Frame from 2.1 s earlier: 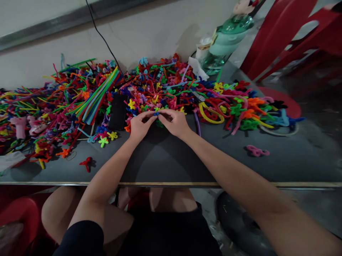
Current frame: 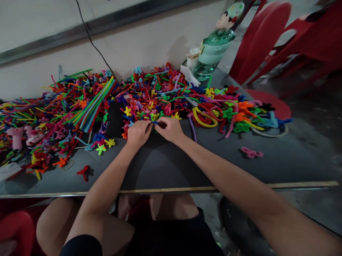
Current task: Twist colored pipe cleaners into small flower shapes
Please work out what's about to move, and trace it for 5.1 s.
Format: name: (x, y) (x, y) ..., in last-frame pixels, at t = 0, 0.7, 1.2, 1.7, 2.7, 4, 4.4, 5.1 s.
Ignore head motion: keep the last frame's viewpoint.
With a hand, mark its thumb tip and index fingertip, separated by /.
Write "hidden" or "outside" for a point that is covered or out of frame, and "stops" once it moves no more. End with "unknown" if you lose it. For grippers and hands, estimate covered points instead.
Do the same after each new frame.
left hand: (152, 125)/(152, 123) (151, 126)/(151, 127) (149, 121)/(151, 119) (151, 124)/(151, 117) (154, 124)/(158, 119) (149, 122)/(151, 114) (152, 123)/(153, 118) (153, 124)/(153, 124)
right hand: (155, 125)/(157, 128) (153, 130)/(157, 131) (153, 123)/(151, 122) (153, 121)/(150, 119) (154, 120)/(151, 123) (152, 123)/(151, 115) (153, 120)/(153, 118) (156, 122)/(158, 122)

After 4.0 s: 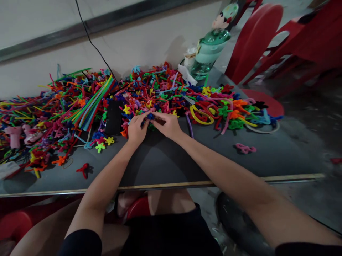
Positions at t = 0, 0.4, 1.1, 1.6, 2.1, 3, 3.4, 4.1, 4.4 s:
left hand: (147, 120)/(149, 112) (151, 121)/(152, 116) (151, 122)/(151, 122) (151, 124)/(152, 124) (153, 122)/(152, 121) stops
right hand: (150, 121)/(149, 114) (151, 118)/(151, 116) (154, 120)/(156, 120) (151, 122)/(152, 122) (153, 121)/(152, 117) (153, 120)/(149, 117) (152, 122)/(148, 120) (153, 121)/(152, 120) (150, 121)/(148, 122)

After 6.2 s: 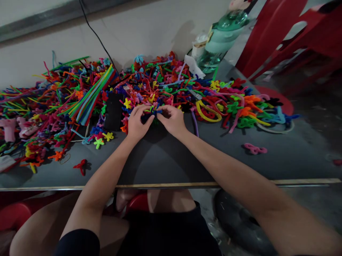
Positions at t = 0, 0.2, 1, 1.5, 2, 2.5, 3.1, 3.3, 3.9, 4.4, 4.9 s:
left hand: (152, 116)/(151, 111) (153, 116)/(151, 115) (150, 117)/(151, 116) (151, 116)/(152, 118) (151, 117)/(153, 118) (151, 117)/(152, 111) (150, 114)/(151, 111) (150, 113)/(151, 110) (159, 120)/(154, 110) (156, 117)/(154, 112) (152, 115)/(152, 112)
right hand: (156, 114)/(155, 110) (155, 114)/(154, 112) (155, 115)/(153, 112) (155, 118)/(151, 116) (153, 118)/(151, 118) (153, 116)/(154, 116) (157, 111)/(151, 112) (153, 116)/(153, 117) (155, 116)/(153, 114) (153, 118)/(156, 122) (157, 113)/(154, 110)

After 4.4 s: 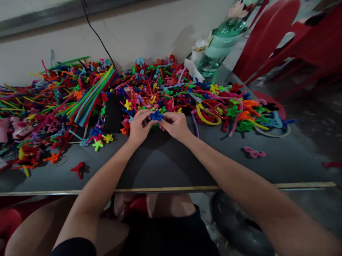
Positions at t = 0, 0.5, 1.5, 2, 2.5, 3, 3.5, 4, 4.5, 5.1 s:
blue pipe cleaner flower: (156, 116) (154, 115) (150, 114) (155, 117) (152, 114) (141, 109) (151, 115) (153, 114) (153, 115) (151, 119)
left hand: (157, 120)/(156, 115) (153, 118)/(153, 115) (151, 118)/(150, 115) (152, 119)/(154, 116) (149, 117)/(151, 116) (144, 112)/(141, 109) (149, 118)/(150, 114) (152, 117)/(152, 115) (151, 117)/(153, 118) (151, 116)/(151, 124)
right hand: (155, 121)/(157, 125) (159, 116)/(155, 113) (159, 112)/(157, 110) (157, 116)/(157, 118) (164, 109)/(156, 113) (158, 111)/(156, 116) (156, 116)/(156, 121) (153, 117)/(156, 125) (153, 119)/(158, 128) (152, 124)/(151, 116)

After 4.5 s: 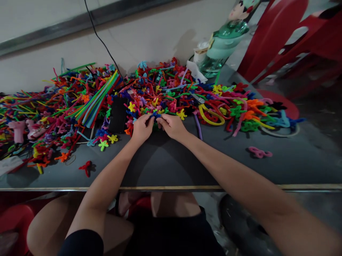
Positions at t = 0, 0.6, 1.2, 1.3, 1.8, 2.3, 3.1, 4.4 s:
blue pipe cleaner flower: (156, 115) (154, 119) (155, 117) (155, 118) (149, 114) (144, 116) (145, 113) hidden
left hand: (154, 117)/(156, 118) (154, 116)/(154, 124) (156, 122)/(157, 113) (157, 122)/(158, 115) (146, 117)/(153, 111) (136, 110)/(144, 105) (133, 111)/(142, 107) (166, 134)/(171, 131)
right hand: (156, 119)/(161, 127) (155, 124)/(154, 116) (156, 121)/(158, 119) (157, 120)/(162, 124) (166, 112)/(165, 124) (158, 120)/(160, 124) (162, 116)/(161, 118) (159, 120)/(156, 113)

